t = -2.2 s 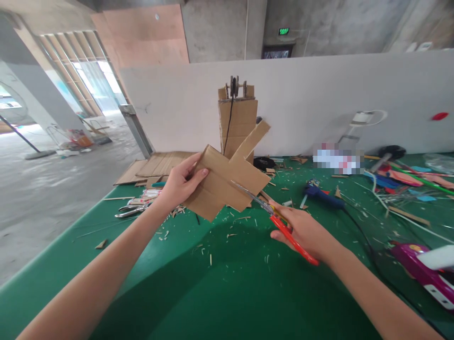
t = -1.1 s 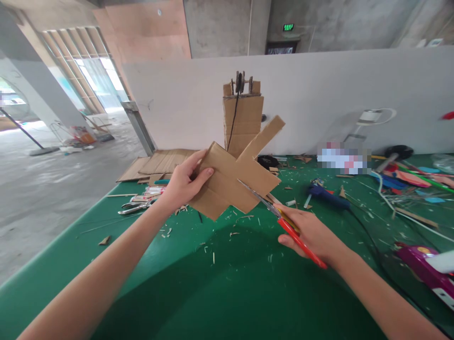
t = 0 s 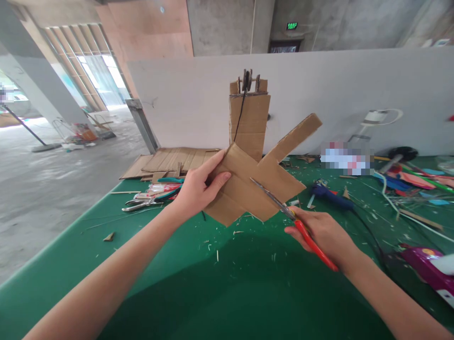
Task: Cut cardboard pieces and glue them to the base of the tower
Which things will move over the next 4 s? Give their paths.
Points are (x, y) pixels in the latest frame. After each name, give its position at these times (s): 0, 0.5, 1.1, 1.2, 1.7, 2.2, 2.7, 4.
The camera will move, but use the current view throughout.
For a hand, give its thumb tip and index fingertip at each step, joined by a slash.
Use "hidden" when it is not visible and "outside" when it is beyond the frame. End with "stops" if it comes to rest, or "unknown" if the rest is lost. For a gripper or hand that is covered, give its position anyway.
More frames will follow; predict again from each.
red and yellow scissors: (294, 218) (289, 217) (282, 217) (284, 217) (292, 213) (307, 203) (290, 214) (277, 236)
large notched cardboard sheet: (241, 185) (236, 184) (220, 176) (205, 168) (205, 187) (200, 198) (226, 223) (209, 211)
left hand: (225, 174)/(226, 151) (224, 170)/(225, 153) (207, 161)/(209, 150) (194, 153)/(194, 141) (202, 167)/(205, 156) (198, 178)/(208, 170) (232, 195)/(219, 192) (215, 175)/(201, 183)
right hand: (285, 228)/(284, 215) (281, 228)/(281, 217) (278, 241)/(275, 218) (282, 238)/(277, 215) (289, 232)/(278, 204) (304, 214)/(288, 198) (279, 230)/(264, 213) (273, 257)/(269, 222)

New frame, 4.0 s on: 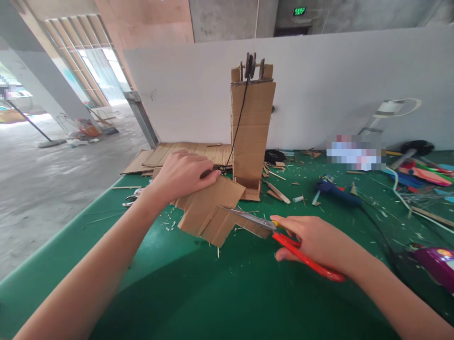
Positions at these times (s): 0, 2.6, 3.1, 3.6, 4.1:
red and yellow scissors: (279, 233) hidden (295, 206) (294, 209) (293, 214)
large notched cardboard sheet: (209, 207) (200, 198) (206, 197) stops
left hand: (215, 170)/(200, 178) (233, 155)/(226, 160) (251, 163)/(243, 169) (255, 164)/(251, 170) (258, 167)/(252, 175)

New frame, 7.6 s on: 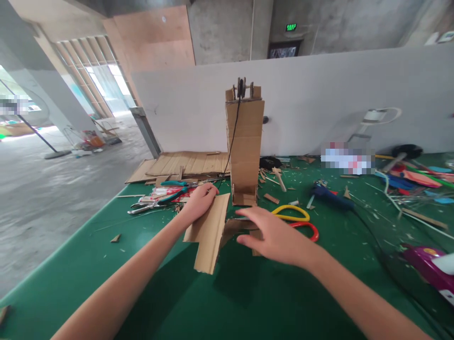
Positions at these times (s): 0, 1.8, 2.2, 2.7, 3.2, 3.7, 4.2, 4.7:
large notched cardboard sheet: (209, 230) (178, 212) stops
cardboard piece with printed side: (236, 229) (240, 235) (251, 209) (254, 201) (251, 197) (266, 192) (259, 194) (260, 201)
right hand: (243, 232)/(238, 211) (252, 224)/(243, 208) (266, 213)/(258, 193) (266, 213)/(251, 202) (270, 210)/(257, 200) (278, 200)/(275, 184) (274, 203)/(271, 180) (271, 205)/(272, 184)

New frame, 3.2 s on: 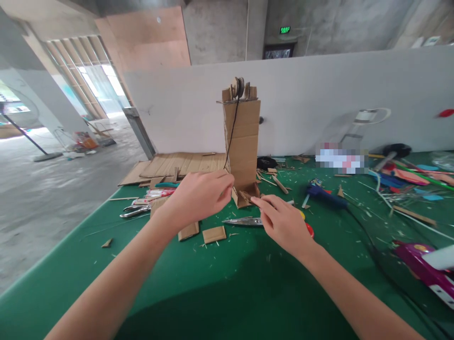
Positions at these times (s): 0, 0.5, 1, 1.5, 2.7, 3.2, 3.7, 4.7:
red and yellow scissors: (258, 222) (258, 222) (258, 222) (258, 222) (268, 220) (275, 204) (267, 208) (265, 208)
cardboard piece with printed side: (247, 197) (262, 192) (255, 195) (256, 201) (219, 174) (211, 169) (231, 184) (238, 189)
left hand: (228, 188)/(223, 194) (216, 199)/(229, 186) (232, 197)/(235, 191) (235, 179)/(243, 181) (222, 174)/(219, 167) (208, 165)/(207, 161) (228, 185)/(224, 180) (239, 190)/(233, 189)
right hand: (265, 210)/(253, 200) (273, 200)/(270, 184) (270, 203)/(266, 180) (267, 206)/(267, 184) (282, 220)/(275, 213) (268, 213)/(282, 215) (261, 219)/(268, 219) (258, 219)/(263, 212)

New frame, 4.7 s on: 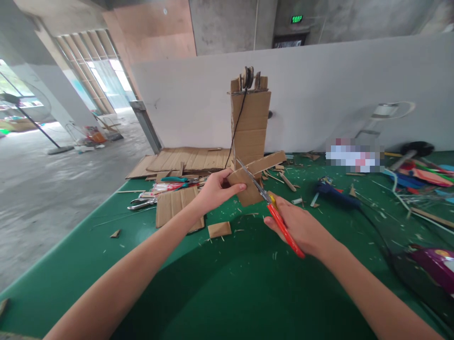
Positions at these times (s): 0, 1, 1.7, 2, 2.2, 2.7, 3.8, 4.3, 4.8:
red and yellow scissors: (272, 205) (284, 193) (277, 195) (276, 194) (299, 186) (294, 192) (303, 195) stops
cardboard piece with printed side: (245, 185) (233, 180) (232, 166) (228, 168) (229, 167) (260, 212) (270, 237) (267, 235) (273, 221)
left hand: (247, 186)/(240, 185) (240, 176)/(239, 170) (235, 176)/(232, 162) (234, 167)/(232, 164) (230, 162)/(226, 169) (251, 212)/(253, 211) (262, 217)/(257, 218) (224, 198)/(227, 196) (259, 222)/(258, 222)
right hand: (265, 216)/(270, 209) (276, 202)/(275, 204) (269, 206)/(271, 210) (271, 202)/(274, 206) (290, 189)/(289, 199) (291, 196)/(305, 205) (268, 184)/(266, 183) (292, 174)/(291, 172) (285, 189)/(277, 187)

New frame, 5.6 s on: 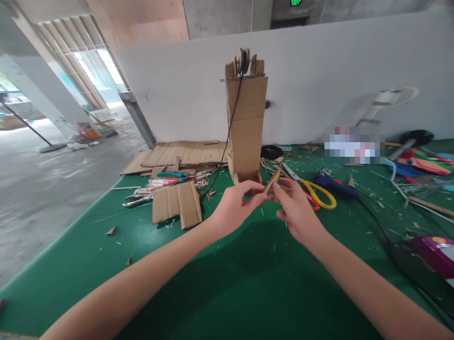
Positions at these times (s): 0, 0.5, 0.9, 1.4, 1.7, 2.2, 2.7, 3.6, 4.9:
cardboard piece with printed side: (272, 182) (267, 182) (269, 181) (266, 183) (266, 182) (255, 189) (261, 201) (263, 189) (257, 189)
thin wooden stick: (275, 198) (272, 212) (272, 213) (270, 218) (270, 217) (269, 224) (270, 225) stops
left hand: (265, 196)/(267, 192) (262, 202)/(271, 197) (260, 201)/(268, 202) (245, 179)/(246, 183) (239, 183)/(231, 185) (258, 202)/(266, 203) (262, 205)/(270, 206) (262, 210)/(260, 209) (254, 209)/(250, 210)
right hand: (272, 183)/(279, 179) (272, 183)/(263, 189) (275, 185)/(268, 190) (276, 184)/(257, 185) (280, 182)/(256, 186) (279, 184)/(252, 200) (281, 187)/(259, 212) (278, 184)/(258, 201) (259, 197)/(249, 197)

